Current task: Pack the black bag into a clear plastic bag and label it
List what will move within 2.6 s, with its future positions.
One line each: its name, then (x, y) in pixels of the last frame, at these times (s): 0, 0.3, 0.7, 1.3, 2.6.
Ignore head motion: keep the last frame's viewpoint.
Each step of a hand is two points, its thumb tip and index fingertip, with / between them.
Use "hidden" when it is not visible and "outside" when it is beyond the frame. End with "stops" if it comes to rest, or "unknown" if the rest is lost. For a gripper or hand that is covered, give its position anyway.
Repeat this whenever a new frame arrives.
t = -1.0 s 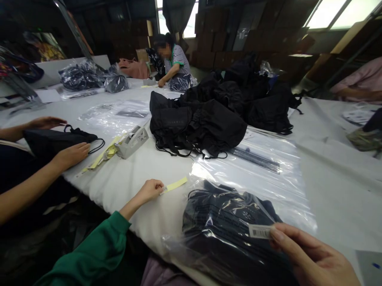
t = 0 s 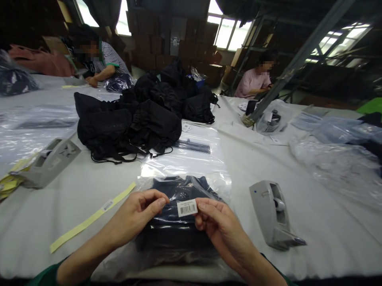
white barcode label: (187, 207) (189, 215) (188, 215) (205, 216) (183, 182)
left hand: (167, 198)/(168, 204) (174, 193)/(173, 200) (175, 210)/(172, 216) (171, 200)/(175, 198) (175, 183)/(182, 183)
right hand: (198, 201)/(192, 205) (201, 206)/(194, 212) (202, 209)/(194, 214) (209, 207)/(211, 215) (190, 182)/(191, 182)

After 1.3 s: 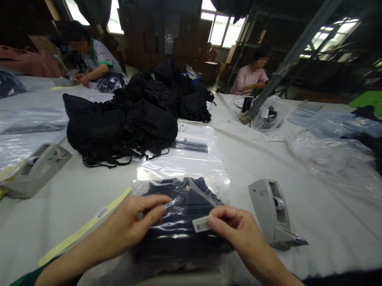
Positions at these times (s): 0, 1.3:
white barcode label: (202, 224) (179, 185)
left hand: (165, 208)/(170, 205) (171, 187)/(178, 186)
right hand: (206, 215)/(208, 222) (187, 185)/(188, 185)

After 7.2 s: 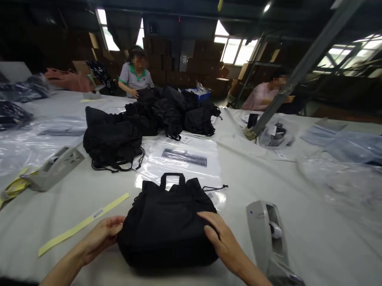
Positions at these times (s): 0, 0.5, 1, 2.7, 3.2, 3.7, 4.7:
black drawstring bag: (169, 224) (167, 231) (166, 239) hidden (158, 266) (171, 254) (169, 240)
left hand: (129, 224)/(130, 222) (113, 218)/(110, 218) (154, 231)/(166, 224) (153, 249)/(167, 205) (157, 251)/(163, 254) (175, 217)/(176, 211) (169, 208)/(168, 214)

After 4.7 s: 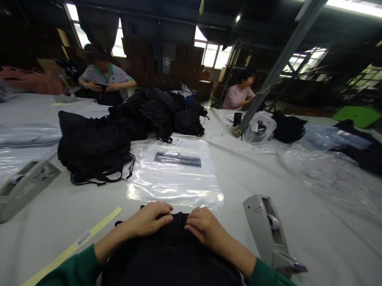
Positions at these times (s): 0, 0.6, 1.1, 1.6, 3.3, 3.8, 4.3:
clear plastic bag: (176, 171) (176, 168) (181, 168) (180, 163) (176, 169) (176, 180) (177, 180)
left hand: (171, 220)/(170, 226) (167, 182)/(166, 185) (173, 171)/(170, 175) (181, 177)/(177, 171) (143, 187)/(136, 187) (139, 205)/(138, 207) (133, 212)/(134, 214)
right hand: (186, 224)/(187, 227) (189, 183)/(190, 187) (187, 174)/(185, 173) (182, 170)/(190, 175) (213, 184)/(215, 187) (209, 224)/(209, 228) (208, 213)/(206, 220)

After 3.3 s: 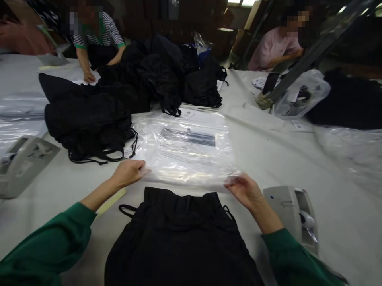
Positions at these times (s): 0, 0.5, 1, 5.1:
clear plastic bag: (186, 153) (187, 165) (188, 168) hidden
left hand: (148, 172)/(139, 172) (145, 190)/(144, 191) (139, 197)/(140, 199) unknown
right hand: (234, 173)/(236, 176) (224, 216)/(224, 220) (227, 210)/(223, 215) unknown

